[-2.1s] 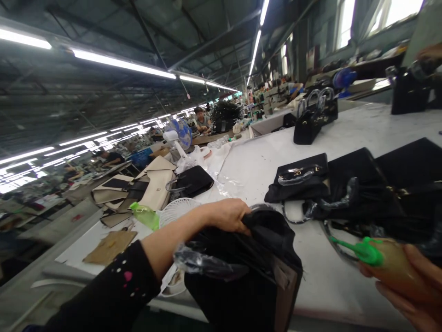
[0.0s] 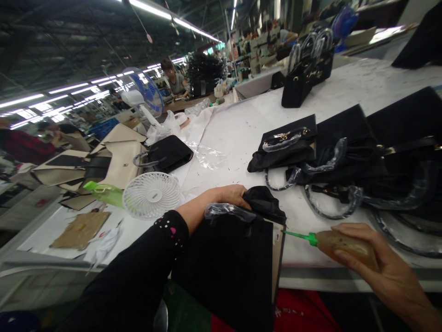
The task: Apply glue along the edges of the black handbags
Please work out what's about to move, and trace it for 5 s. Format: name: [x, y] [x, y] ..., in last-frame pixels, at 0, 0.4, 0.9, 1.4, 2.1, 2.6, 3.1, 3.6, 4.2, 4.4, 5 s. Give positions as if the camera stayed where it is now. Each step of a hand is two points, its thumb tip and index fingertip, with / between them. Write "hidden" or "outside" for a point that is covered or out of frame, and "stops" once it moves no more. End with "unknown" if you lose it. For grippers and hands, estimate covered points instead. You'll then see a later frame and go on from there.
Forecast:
glue bottle with green nozzle: [342, 247] [337, 266] [341, 255] [338, 286] [342, 282] [330, 251] [324, 261] [327, 253] [325, 262] [325, 273] [324, 277]
black handbag with wrapped handles: [233, 260] [234, 260] [233, 259] [234, 261] [233, 255] [231, 235] stops
left hand: [249, 211]/[247, 211] [249, 211]/[248, 211] [250, 211]/[249, 210] [249, 211]/[249, 210] [248, 209]/[247, 208] [242, 189]/[241, 185] [236, 192]/[238, 182] [236, 192]/[235, 183] stops
right hand: [340, 254]/[340, 237] [334, 270]/[330, 250] [341, 267]/[339, 247] [337, 288]/[332, 266] [340, 294]/[333, 269] [328, 259]/[328, 241] [321, 264]/[317, 245] [323, 261]/[321, 244] [322, 270]/[319, 251] [321, 273]/[317, 254] [318, 272]/[316, 260]

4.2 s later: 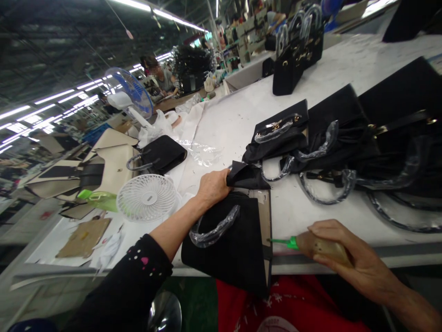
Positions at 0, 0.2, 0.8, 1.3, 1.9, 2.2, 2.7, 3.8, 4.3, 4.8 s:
glue bottle with green nozzle: [320, 247] [321, 258] [320, 262] [319, 258] [318, 251] [318, 251] [314, 232] [316, 250] [324, 253] [321, 253]
black handbag with wrapped handles: [229, 232] [230, 232] [229, 232] [229, 231] [229, 230] [226, 219] [230, 218] [226, 255] [227, 263] [225, 270]
left hand: [231, 186]/[229, 179] [231, 185]/[229, 179] [231, 186]/[228, 178] [229, 186]/[226, 178] [227, 186]/[224, 179] [223, 174]/[216, 169] [202, 200]/[202, 200] [194, 228]/[199, 227] [193, 235]/[202, 230] [191, 244]/[199, 237]
right hand: [318, 255]/[314, 238] [317, 258]/[312, 241] [314, 258]/[311, 246] [314, 258]/[311, 247] [315, 255]/[312, 241] [314, 253]/[312, 238] [311, 236]/[309, 221] [312, 247]/[308, 230] [316, 254]/[312, 237] [317, 255]/[314, 243]

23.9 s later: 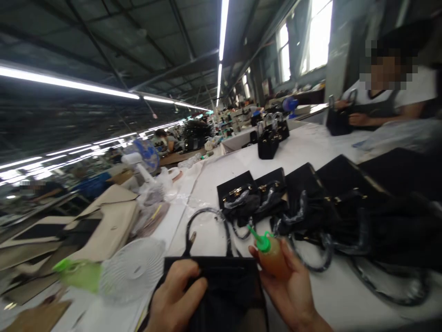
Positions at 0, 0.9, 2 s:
glue bottle with green nozzle: [272, 257] [269, 255] [354, 312]
black handbag with wrapped handles: [218, 295] [222, 283] outside
left hand: [196, 285]/[206, 291] [216, 266]/[220, 255] [251, 271]/[252, 270]
right hand: [281, 238]/[272, 240] [278, 238]/[270, 239] [349, 309]/[343, 287]

